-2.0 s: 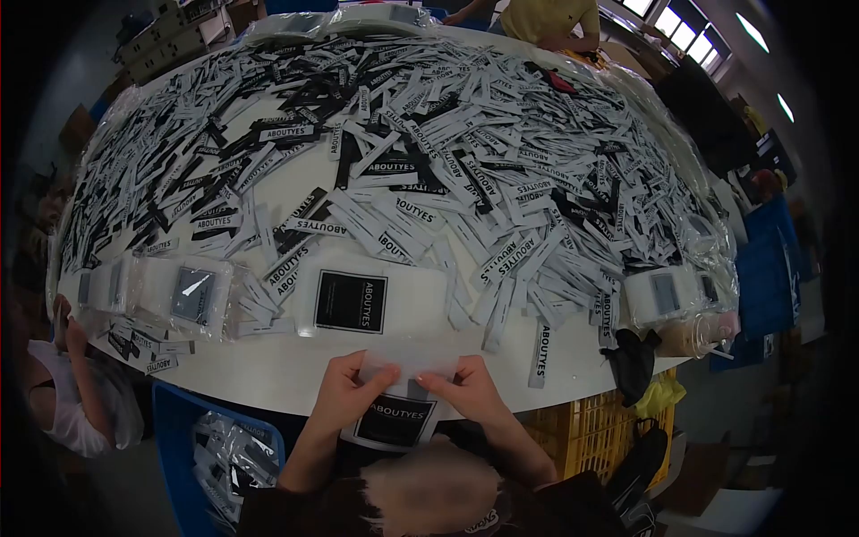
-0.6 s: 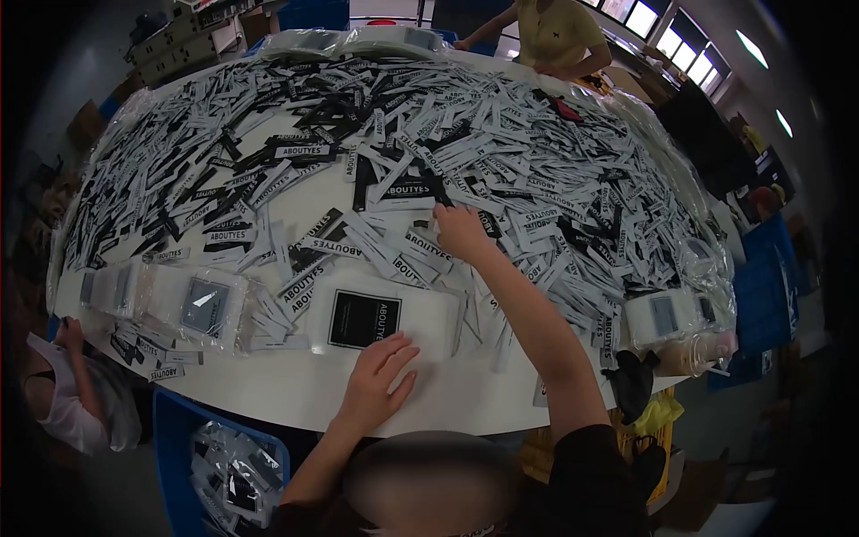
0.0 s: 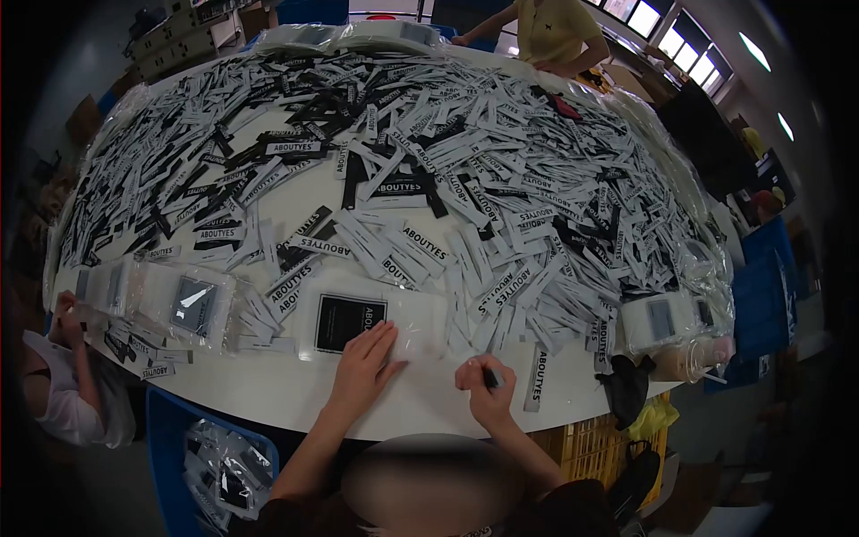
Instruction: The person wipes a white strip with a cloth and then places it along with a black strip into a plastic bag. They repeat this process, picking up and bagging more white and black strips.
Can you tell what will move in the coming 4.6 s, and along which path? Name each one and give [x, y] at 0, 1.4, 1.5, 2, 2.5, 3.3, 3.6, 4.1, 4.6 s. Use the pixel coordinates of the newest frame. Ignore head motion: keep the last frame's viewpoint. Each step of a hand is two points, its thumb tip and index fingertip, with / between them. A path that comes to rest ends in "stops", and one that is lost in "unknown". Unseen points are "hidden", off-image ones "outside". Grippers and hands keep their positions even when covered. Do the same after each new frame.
frosted plastic bag with black label: [374, 325] [391, 377] [384, 390] [358, 411] [374, 377] [399, 419] [400, 435] [405, 449] [398, 425]
pair of black and white strips: [489, 377] [446, 400] [419, 416] [403, 420] [447, 403] [451, 396] [443, 408] [409, 448] [399, 426]
left hand: [401, 362]/[395, 333] [415, 422]/[413, 388] [414, 413]/[405, 386] [408, 413]/[400, 403] [416, 426]/[412, 415] [443, 438]/[437, 397] [393, 406]/[388, 384] [414, 427]/[412, 420] [396, 399]/[398, 395]
right hand: [454, 370]/[457, 373] [426, 403]/[431, 398] [406, 421]/[408, 407] [408, 412]/[398, 379] [427, 413]/[423, 392] [448, 391]/[434, 388] [442, 404]/[439, 388] [437, 442]/[426, 440] [415, 409]/[406, 402]

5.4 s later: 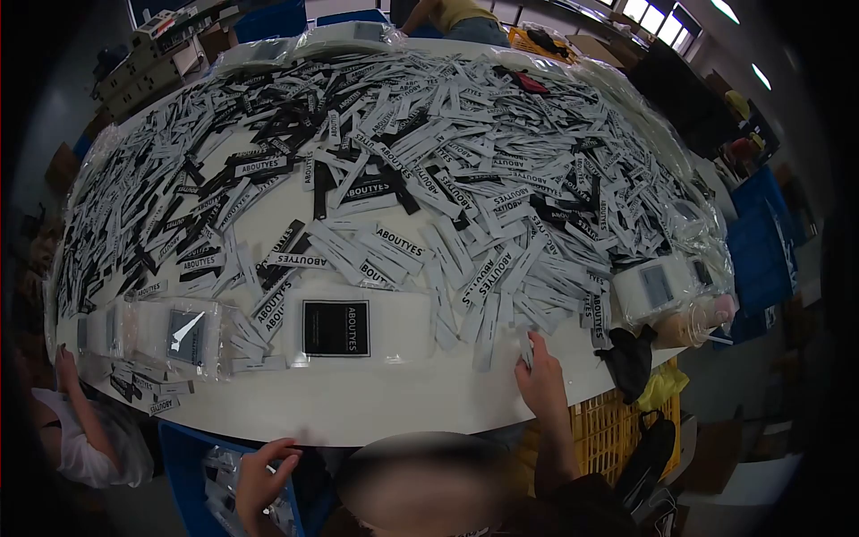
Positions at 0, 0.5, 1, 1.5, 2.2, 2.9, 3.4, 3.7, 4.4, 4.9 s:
frosted plastic bag with black label: [360, 329] [360, 329] [360, 329] [360, 329] [360, 329] [363, 321] [340, 326] [360, 387] stops
pair of black and white strips: hidden hidden hidden hidden [412, 234] [457, 383] [437, 410] [428, 385] [398, 394] [428, 391]
left hand: [291, 462]/[282, 448] [393, 367]/[387, 333] [390, 355]/[379, 321] [389, 358]/[380, 325] [386, 357]/[380, 324] [378, 358]/[365, 328] [340, 358]/[343, 349] [370, 419]/[377, 386] [381, 401]/[378, 389] [381, 395]/[363, 369]
right hand: [523, 358]/[527, 342] [388, 218]/[389, 191] [338, 176]/[356, 146] [383, 224]/[410, 201] [414, 249]/[423, 231] [465, 360]/[465, 367] [415, 390]/[418, 397] [399, 385]/[403, 394] [387, 407]/[388, 379] [410, 391]/[404, 375]

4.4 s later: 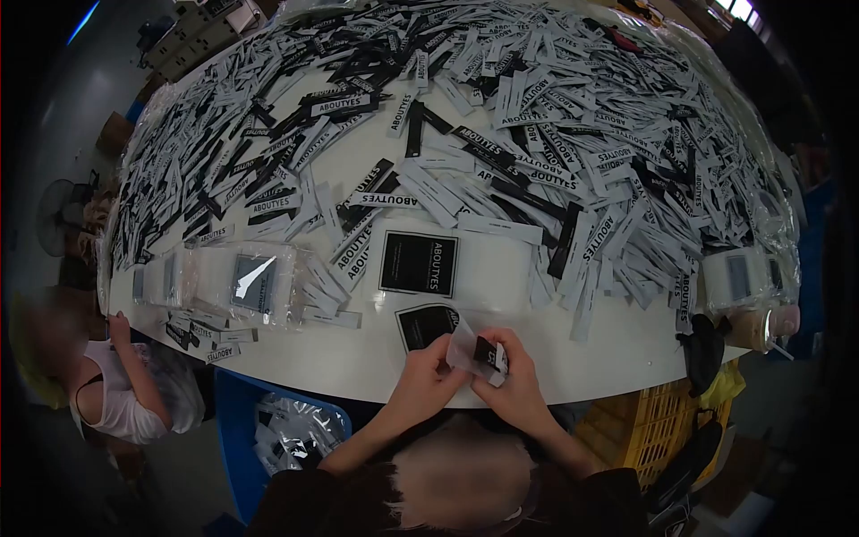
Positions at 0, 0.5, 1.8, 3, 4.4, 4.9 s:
frosted plastic bag with black label: [443, 336] [445, 340] [459, 385] [384, 418] hidden hidden
frosted plastic bag with black label: [444, 266] [444, 266] [444, 266] [444, 266] [444, 260] [468, 310]
pair of black and white strips: [490, 357] [525, 358] [487, 363] [387, 420] hidden hidden
pair of black and white strips: hidden hidden hidden hidden [551, 335] [533, 337]
left hand: [471, 364]/[469, 350] [476, 359]/[463, 329] [462, 355]/[464, 351] [379, 402]/[373, 410] [434, 280]/[430, 279] [474, 368]/[486, 344]
right hand: [476, 371]/[483, 340] [504, 356]/[502, 338] [536, 345]/[535, 328] [507, 247]/[514, 226] [526, 319]/[536, 340] [509, 336]/[511, 351]

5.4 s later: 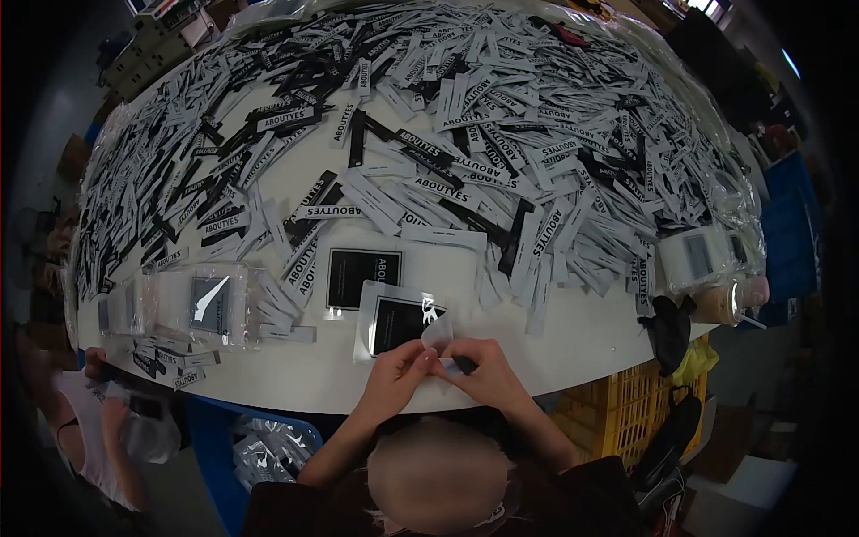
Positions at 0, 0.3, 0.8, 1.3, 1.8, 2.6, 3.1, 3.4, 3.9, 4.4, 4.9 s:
frosted plastic bag with black label: [409, 326] [405, 338] [394, 343] [417, 369] [417, 372] [424, 410] [427, 387] [403, 376] [271, 464] hidden hidden
pair of black and white strips: [463, 364] [467, 363] [440, 379] [492, 356] [502, 358] [429, 412] [425, 394] [406, 376] hidden hidden hidden
left hand: [430, 352]/[437, 357] [434, 358]/[440, 351] [428, 371]/[426, 357] [460, 396]/[446, 330] [463, 403]/[442, 327] [431, 389]/[431, 383] [430, 371]/[433, 363] [391, 339]/[406, 350] [273, 448]/[264, 448] [371, 376]/[368, 346] [424, 319]/[411, 284]
right hand: [435, 369]/[444, 362] [435, 372]/[445, 368] [442, 379]/[428, 346] [459, 363]/[453, 347] [497, 345]/[478, 334] [451, 406]/[446, 407] [444, 378]/[435, 373] [435, 331]/[429, 326] [444, 239]/[447, 211] [449, 228]/[445, 191] [452, 191]/[450, 175]

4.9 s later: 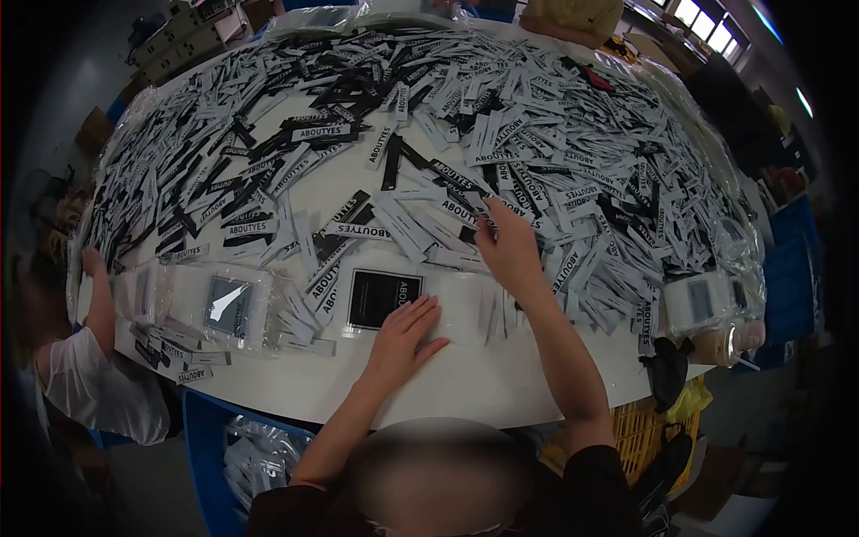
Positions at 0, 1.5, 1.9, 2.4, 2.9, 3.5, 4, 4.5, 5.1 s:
frosted plastic bag with black label: [409, 303] [444, 356] [452, 367] [440, 374] [434, 355] [448, 384] [450, 389] [457, 394] [454, 420]
pair of black and white strips: [489, 226] [539, 393] [494, 413] [478, 412] [516, 385] [551, 367] [557, 371] [512, 379] [456, 421]
left hand: [444, 344]/[435, 310] [449, 397]/[464, 368] [478, 415]/[472, 391] [478, 398]/[474, 377] [462, 409]/[464, 394] [473, 404]/[474, 343] [476, 417]/[485, 352] [488, 416]/[484, 340] [463, 395]/[467, 385]
right hand: [483, 227]/[483, 211] [508, 383]/[508, 400] [477, 403]/[486, 401] [474, 407]/[481, 362] [486, 389]/[483, 370] [538, 364]/[536, 346] [580, 360]/[562, 355] [514, 374]/[501, 358] [485, 411]/[476, 402]

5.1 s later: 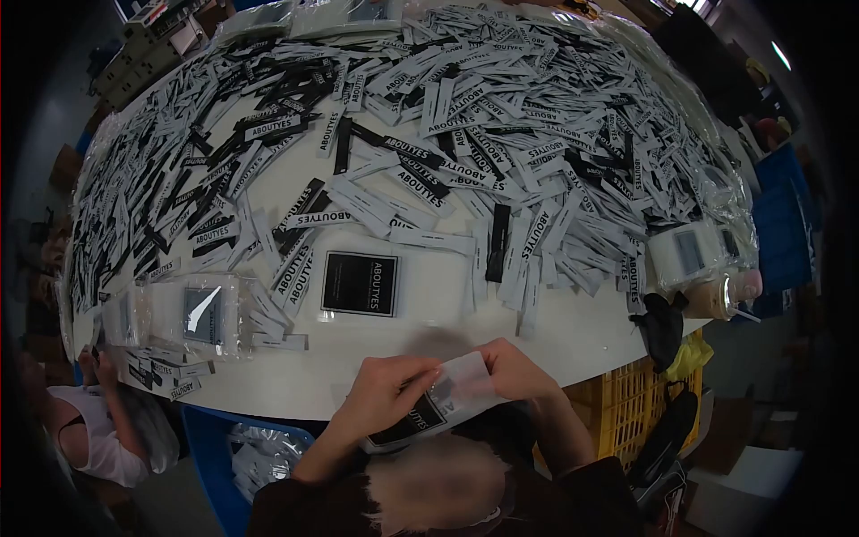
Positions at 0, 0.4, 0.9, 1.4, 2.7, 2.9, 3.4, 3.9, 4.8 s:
frosted plastic bag with black label: [432, 403] [419, 385] [411, 376] [277, 458] hidden hidden hidden hidden hidden
frosted plastic bag with black label: [387, 285] [387, 285] [387, 285] [387, 285] [383, 309] [391, 329] [400, 355] [369, 374] [404, 374]
pair of black and white strips: [432, 404] [415, 390] [411, 383] hidden hidden hidden hidden hidden hidden
pair of black and white strips: hidden hidden hidden [505, 233] [477, 354] [443, 355] [432, 404] [413, 394] [493, 364]
left hand: [434, 377]/[438, 366] [419, 359]/[418, 351] [393, 343]/[406, 346] [279, 467]/[265, 462] [398, 346]/[396, 320] [433, 397]/[426, 350] [411, 378]/[419, 362] [418, 384]/[413, 366] [446, 395]/[416, 326]
right hand: [462, 391]/[453, 382] [461, 368]/[451, 361] [431, 354]/[429, 354] [499, 245]/[519, 219] [447, 352]/[449, 356] [427, 366]/[432, 368] [424, 402]/[422, 391] [421, 386]/[410, 348] [468, 349]/[469, 349]

